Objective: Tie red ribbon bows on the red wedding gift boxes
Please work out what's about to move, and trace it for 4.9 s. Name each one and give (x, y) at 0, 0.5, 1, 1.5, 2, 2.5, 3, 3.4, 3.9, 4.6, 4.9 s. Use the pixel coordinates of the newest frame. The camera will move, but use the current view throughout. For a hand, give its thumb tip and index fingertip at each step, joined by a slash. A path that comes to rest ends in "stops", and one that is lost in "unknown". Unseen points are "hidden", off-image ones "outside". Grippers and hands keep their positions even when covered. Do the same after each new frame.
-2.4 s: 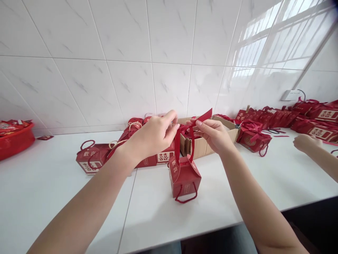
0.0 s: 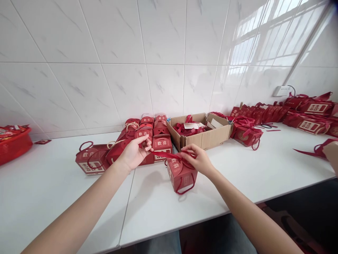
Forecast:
red satin ribbon: (177, 156) (181, 158) (181, 160) (181, 160) (182, 159) (184, 151) (182, 154) (175, 154) (178, 151) (178, 154) (179, 156)
left hand: (149, 138)/(147, 139) (151, 143)/(147, 148) (154, 151)/(150, 159) (160, 161)/(160, 156) (169, 159)/(166, 157) (183, 148)/(183, 154) (171, 158)/(166, 161) (177, 149)/(174, 157) (170, 142)/(170, 138) (177, 158)/(176, 156) (177, 156)/(177, 155)
right hand: (183, 155)/(185, 152) (215, 138)/(216, 145) (217, 142)/(219, 149) (198, 155)/(196, 151) (196, 153)/(203, 163) (189, 152)/(186, 150) (181, 153)/(182, 157) (178, 159)/(178, 163) (178, 157)/(176, 163) (180, 155)/(177, 157) (178, 159)/(177, 160)

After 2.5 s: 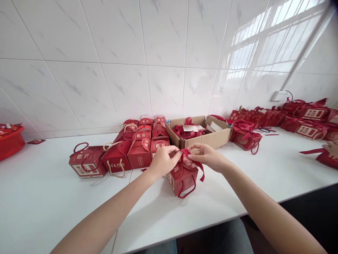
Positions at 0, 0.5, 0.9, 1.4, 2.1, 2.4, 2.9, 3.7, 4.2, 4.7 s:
red gift box with red cord handles: (182, 176) (182, 176) (182, 176) (182, 176) (178, 180) (177, 180) (176, 184) (178, 193) stops
red satin ribbon: (184, 155) (181, 158) (174, 158) (177, 155) (177, 158) (178, 160) (180, 166) (180, 173) stops
left hand: (183, 152)/(182, 158) (169, 162)/(165, 165) (176, 153)/(173, 161) (169, 146)/(169, 141) (176, 162)/(175, 159) (176, 159)/(176, 159) (178, 160)/(179, 160) (177, 173)/(179, 172) (175, 172)/(179, 171) (174, 171)/(178, 172)
right hand: (189, 156)/(185, 154) (180, 157)/(181, 161) (177, 163)/(177, 167) (177, 161)/(175, 167) (179, 159)/(176, 161) (177, 163)/(176, 164) (178, 164)/(179, 172) (187, 167)/(185, 158) (191, 176)/(185, 167) (180, 170)/(182, 170)

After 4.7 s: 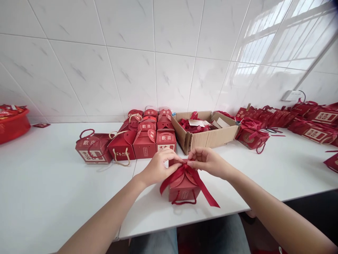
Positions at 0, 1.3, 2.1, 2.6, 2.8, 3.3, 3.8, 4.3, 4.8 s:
left hand: (181, 163)/(185, 164) (190, 165)/(189, 166) (190, 165)/(187, 168) (172, 167)/(176, 165) (175, 169)/(178, 167) (182, 166)/(183, 167) (184, 171)/(183, 168) (182, 171)/(182, 168) (188, 163)/(179, 169)
right hand: (188, 163)/(190, 163) (194, 161)/(195, 159) (193, 200)/(200, 210) (196, 168)/(188, 161) (193, 170)/(185, 168) (192, 171)/(183, 169) (194, 172)/(183, 172) (195, 170)/(186, 169) (196, 170)/(185, 170)

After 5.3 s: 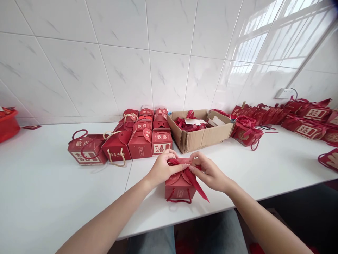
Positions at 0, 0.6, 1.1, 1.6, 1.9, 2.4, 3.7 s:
left hand: (188, 165)/(178, 168) (187, 164)/(182, 168) (188, 165)/(180, 167) (188, 166)/(178, 167) (188, 166)/(180, 167) (187, 167)/(181, 168) (164, 160)/(164, 161)
right hand: (191, 166)/(190, 165) (191, 163)/(190, 163) (193, 163)/(193, 164) (195, 165)/(197, 166) (195, 164)/(196, 166) (196, 164)/(196, 166) (177, 164)/(182, 163)

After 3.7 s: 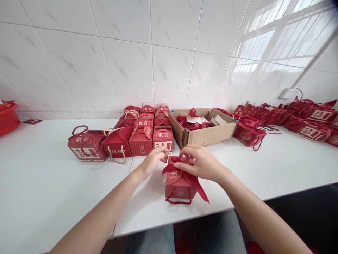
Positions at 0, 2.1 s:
red gift box with red cord handles: (181, 181) (196, 176)
red satin ribbon: (183, 168) (199, 166)
left hand: (165, 159)/(165, 159) (172, 169)/(172, 162)
right hand: (178, 163)/(183, 162) (203, 193)/(200, 160)

